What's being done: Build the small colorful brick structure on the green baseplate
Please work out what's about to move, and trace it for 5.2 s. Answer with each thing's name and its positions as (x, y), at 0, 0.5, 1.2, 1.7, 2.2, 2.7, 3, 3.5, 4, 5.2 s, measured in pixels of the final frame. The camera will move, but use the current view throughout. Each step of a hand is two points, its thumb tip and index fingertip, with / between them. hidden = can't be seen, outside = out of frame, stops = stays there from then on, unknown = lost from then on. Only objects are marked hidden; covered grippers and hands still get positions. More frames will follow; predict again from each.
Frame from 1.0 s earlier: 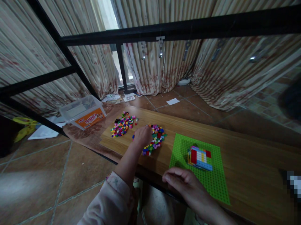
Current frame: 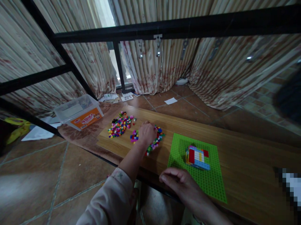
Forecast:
small magenta brick: hidden (166, 128) (196, 147) (202, 148) (208, 150) stops
small light pink brick: hidden hidden (194, 147) (189, 141) (188, 143) (188, 143) (189, 144) (190, 145) (193, 147) hidden
left hand: (155, 129)/(154, 130) (166, 129)/(167, 131) (198, 148)/(199, 149) (193, 142)/(193, 141) (191, 143)/(193, 142) (189, 144)/(192, 142) (190, 145)/(192, 144) (191, 145)/(193, 145) (191, 147)/(196, 149) (149, 126)/(151, 127)
right hand: (160, 176)/(159, 184) (182, 157)/(177, 161) (200, 147)/(197, 147) (226, 144)/(225, 143) (210, 149)/(207, 148) (208, 150)/(205, 151) (207, 151)/(205, 151) (207, 152)/(205, 151) (219, 145)/(215, 144) (213, 148)/(210, 148)

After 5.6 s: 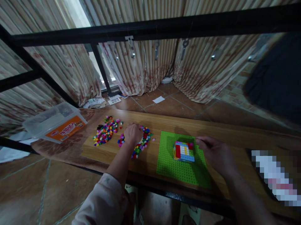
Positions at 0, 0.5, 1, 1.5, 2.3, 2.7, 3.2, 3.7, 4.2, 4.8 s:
left hand: (139, 129)/(139, 130) (140, 127)/(139, 129) (155, 126)/(156, 129) (182, 137)/(184, 139) (190, 140)/(190, 143) (189, 141)/(191, 144) (189, 141)/(191, 144) (190, 141)/(193, 144) (188, 141)/(192, 144) (184, 138)/(189, 141)
right hand: (197, 140)/(195, 141) (199, 138)/(194, 140) (199, 140)/(194, 140) (198, 141)/(192, 141) (195, 143)/(188, 143) (195, 144)/(188, 142) (195, 144)/(188, 144) (195, 143)/(187, 144) (194, 144)/(187, 146) (196, 143)/(189, 141)

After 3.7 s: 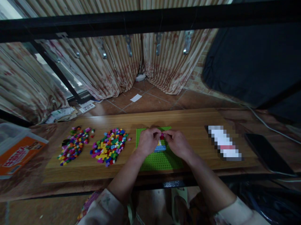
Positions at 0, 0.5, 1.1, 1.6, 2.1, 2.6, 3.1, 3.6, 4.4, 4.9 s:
small pale pink brick: (129, 139) (129, 139) (129, 139) (129, 139) (129, 139) (139, 137) (150, 134) hidden hidden hidden
left hand: (160, 134)/(163, 135) (159, 134)/(163, 135) (155, 132)/(160, 133) (118, 131)/(123, 130) (118, 143)/(124, 142) (128, 139)/(130, 140) (149, 133)/(153, 132) (156, 135)/(159, 123) (158, 136)/(160, 124) (158, 137)/(158, 123)
right hand: (165, 134)/(159, 136) (164, 135)/(159, 138) (165, 134)/(160, 133) (165, 132)/(162, 131) (159, 135)/(158, 135) (163, 130)/(161, 130) (166, 128)/(162, 128) (164, 131)/(160, 131) (164, 132)/(160, 133) (160, 133)/(157, 133)

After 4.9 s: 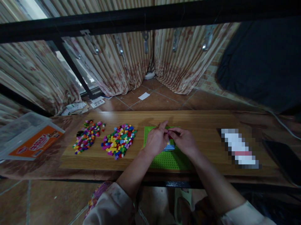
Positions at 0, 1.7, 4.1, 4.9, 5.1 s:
right hand: (169, 131)/(165, 132) (182, 124)/(181, 125) (173, 129)/(173, 130) (164, 149)/(161, 145) (167, 149)/(164, 146)

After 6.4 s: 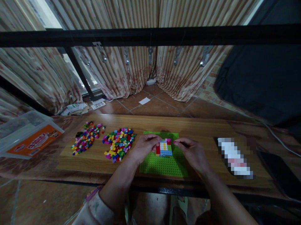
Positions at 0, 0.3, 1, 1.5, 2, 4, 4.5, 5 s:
small magenta brick: (174, 143) (171, 143) (168, 140) stops
left hand: (164, 139)/(163, 143) (160, 140)/(161, 142) (160, 142)/(162, 142) (160, 142)/(162, 142) (160, 142)/(162, 143) (118, 142)/(120, 137) (121, 135)/(122, 135) (129, 131)/(129, 131)
right hand: (175, 143)/(173, 143) (171, 143)/(170, 142) (169, 141)/(169, 139) (169, 141)/(169, 139) (169, 141)/(169, 139) (171, 138)/(171, 138) (171, 138)/(171, 138) (170, 134)/(169, 133)

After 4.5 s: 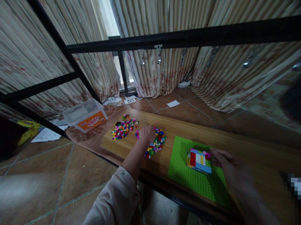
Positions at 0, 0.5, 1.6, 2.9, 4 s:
small yellow brick: hidden (162, 128) (184, 151) hidden hidden
small pink brick: hidden hidden (179, 150) (176, 137) hidden
left hand: (153, 132)/(153, 132) (162, 130)/(163, 130) (182, 151)/(179, 147) (176, 143)/(180, 135) (201, 149)/(207, 141)
right hand: (212, 151)/(210, 150) (215, 146)/(212, 145) (183, 155)/(181, 150) (193, 149)/(186, 144) (222, 153)/(214, 149)

